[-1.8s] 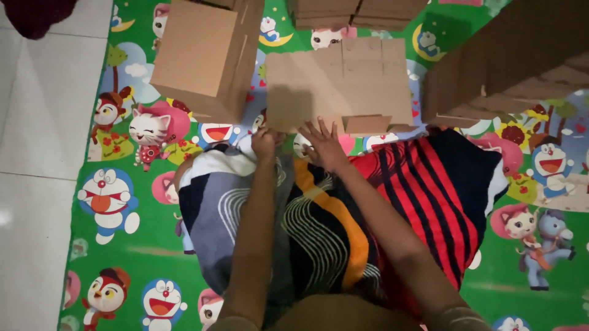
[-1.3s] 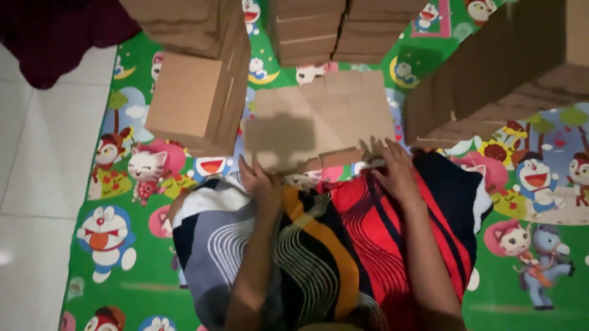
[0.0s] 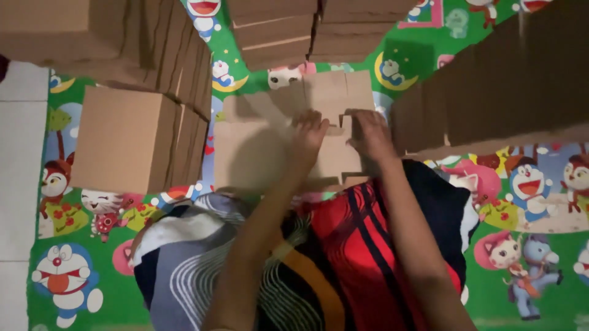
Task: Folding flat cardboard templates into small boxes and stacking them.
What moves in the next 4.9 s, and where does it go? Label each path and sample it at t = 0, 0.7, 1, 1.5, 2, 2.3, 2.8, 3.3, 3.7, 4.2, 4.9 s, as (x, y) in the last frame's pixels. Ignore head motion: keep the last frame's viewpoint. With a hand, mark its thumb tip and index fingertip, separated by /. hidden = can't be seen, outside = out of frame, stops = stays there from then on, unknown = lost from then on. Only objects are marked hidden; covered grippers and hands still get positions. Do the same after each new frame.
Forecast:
brown cardboard box template: (294, 154) (291, 156) (288, 158) (293, 160) (296, 157) (296, 163) (296, 158) (296, 153) (293, 152) (285, 151) (285, 144)
left hand: (324, 127)/(326, 120) (324, 160)/(329, 144) (318, 160)/(323, 140) (316, 177)/(326, 145) (257, 125)/(258, 101) (251, 134)/(250, 109) (249, 138)/(249, 132) (270, 163)/(260, 132) (270, 162)/(243, 127) (266, 157)/(259, 141) (295, 174)/(301, 167)
right hand: (350, 147)/(350, 115) (336, 173)/(333, 145) (331, 175)/(328, 144) (330, 177)/(327, 151) (346, 143)/(351, 125) (294, 119)/(298, 118) (282, 132)/(279, 127) (267, 158)/(270, 128) (264, 159)/(274, 127) (354, 161)/(344, 151) (333, 145)/(344, 133)

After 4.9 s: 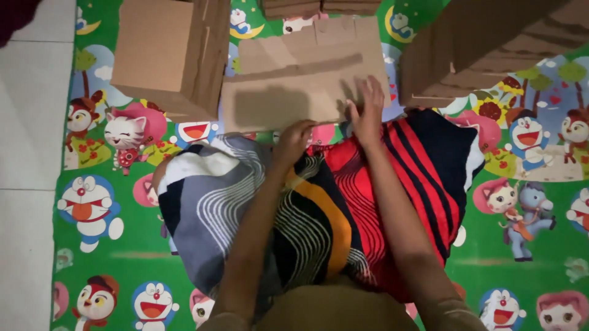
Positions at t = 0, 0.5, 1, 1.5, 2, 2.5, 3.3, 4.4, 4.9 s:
brown cardboard box template: (302, 99) (305, 106) (300, 99) (304, 98) (291, 102) (295, 99) (296, 106) (294, 99) (313, 104)
left hand: (310, 130)/(316, 124) (315, 136)/(318, 133) (374, 106)/(374, 92) (319, 114)/(321, 115) (302, 118)/(296, 115) (304, 117)/(301, 115) (329, 135)/(326, 132) (321, 132)/(328, 126) (339, 134)/(340, 128)
right hand: (348, 101)/(359, 89) (331, 121)/(363, 126) (336, 121)/(358, 115) (332, 129)/(339, 119) (328, 129)/(338, 117) (328, 140)/(336, 139) (331, 133)/(337, 134) (328, 138)/(332, 132) (333, 137)/(336, 136)

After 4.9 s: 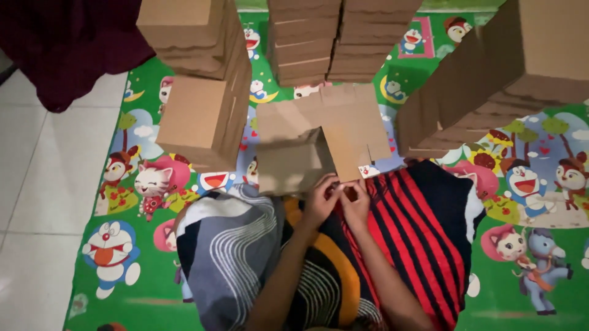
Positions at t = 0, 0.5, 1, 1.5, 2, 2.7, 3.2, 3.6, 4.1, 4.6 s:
brown cardboard box template: (316, 158) (317, 163) (329, 151) (313, 130) (300, 132) (278, 147) (280, 148) (284, 145) (285, 147) (291, 145)
left hand: (340, 184)/(342, 179) (338, 179)/(338, 176) (353, 187)/(360, 190) (299, 175)/(298, 160) (319, 196)/(308, 192) (298, 199)/(294, 200) (304, 199)/(301, 192) (304, 197)/(302, 189) (306, 199)/(306, 188) (306, 184)/(305, 181)
right hand: (336, 187)/(339, 186) (344, 184)/(351, 192) (406, 165)/(402, 156) (348, 178)/(355, 162) (313, 183)/(320, 181) (327, 184)/(326, 181) (313, 193)/(311, 190) (311, 195)/(307, 193) (308, 197)/(310, 194) (321, 182)/(322, 178)

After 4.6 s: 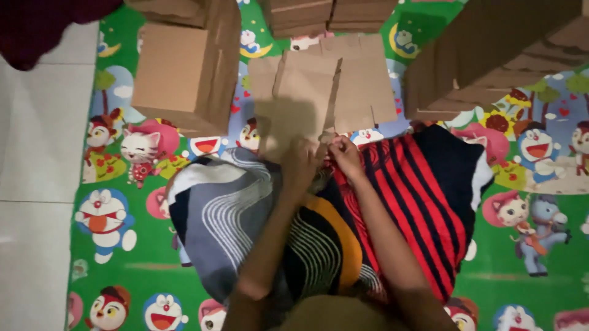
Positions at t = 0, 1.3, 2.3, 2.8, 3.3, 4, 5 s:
brown cardboard box template: (299, 107) (296, 112) (320, 113) (312, 107) (325, 101) (305, 107) (304, 111)
left hand: (315, 149)/(314, 146) (325, 147)/(321, 138) (332, 156)/(337, 139) (302, 140)/(283, 132) (311, 152)/(307, 142) (313, 135)/(310, 134) (316, 140)/(314, 137)
right hand: (330, 147)/(330, 143) (326, 148)/(330, 149) (340, 144)/(345, 142) (352, 110)/(347, 89) (332, 149)/(327, 139) (344, 128)/(342, 122) (330, 140)/(345, 122)

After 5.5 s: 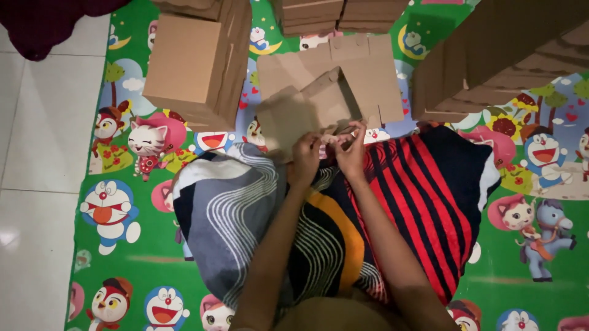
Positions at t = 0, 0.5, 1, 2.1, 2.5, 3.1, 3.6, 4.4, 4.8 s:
brown cardboard box template: (309, 110) (306, 111) (309, 113) (311, 94) (323, 105) (337, 97) (326, 107) (307, 118) (323, 114)
left hand: (322, 140)/(323, 138) (319, 134)/(322, 138) (324, 139)/(326, 132) (326, 137)/(323, 131) (294, 125)/(305, 124) (329, 125)/(329, 113) (348, 117)/(344, 112) (345, 131)/(339, 127) (357, 142)/(349, 128)
right hand: (332, 139)/(350, 122) (332, 143)/(350, 113) (331, 141)/(366, 112) (350, 143)/(367, 103) (355, 116)/(375, 95) (379, 106)/(375, 117) (365, 115)/(370, 112) (348, 130)/(350, 127) (347, 137)/(355, 131)

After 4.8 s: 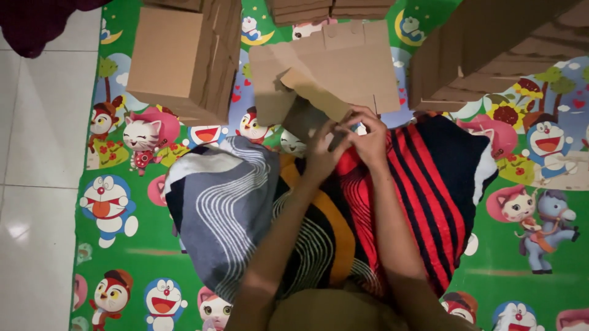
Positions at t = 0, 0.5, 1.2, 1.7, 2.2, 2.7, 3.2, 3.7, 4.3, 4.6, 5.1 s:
brown cardboard box template: (316, 109) (344, 107) (342, 94) (336, 99) (319, 87) (316, 92) (313, 93) (312, 92) (321, 94) stops
left hand: (351, 136)/(342, 122) (361, 140)/(368, 124) (324, 147)/(324, 134) (330, 153)/(327, 150) (322, 145)/(319, 141) (322, 147)/(320, 143) (322, 147)/(317, 142) (318, 144)/(317, 138) (323, 154)/(323, 144) (316, 147)/(317, 144) (298, 118)/(283, 87)
right hand: (341, 132)/(349, 125) (382, 83)/(376, 64) (347, 141)/(360, 145) (337, 153)/(343, 152) (341, 139)/(341, 136) (327, 140)/(329, 137) (320, 147)/(324, 145) (325, 144)/(327, 141) (321, 146)/(333, 145) (330, 135)/(328, 138) (359, 120)/(381, 115)

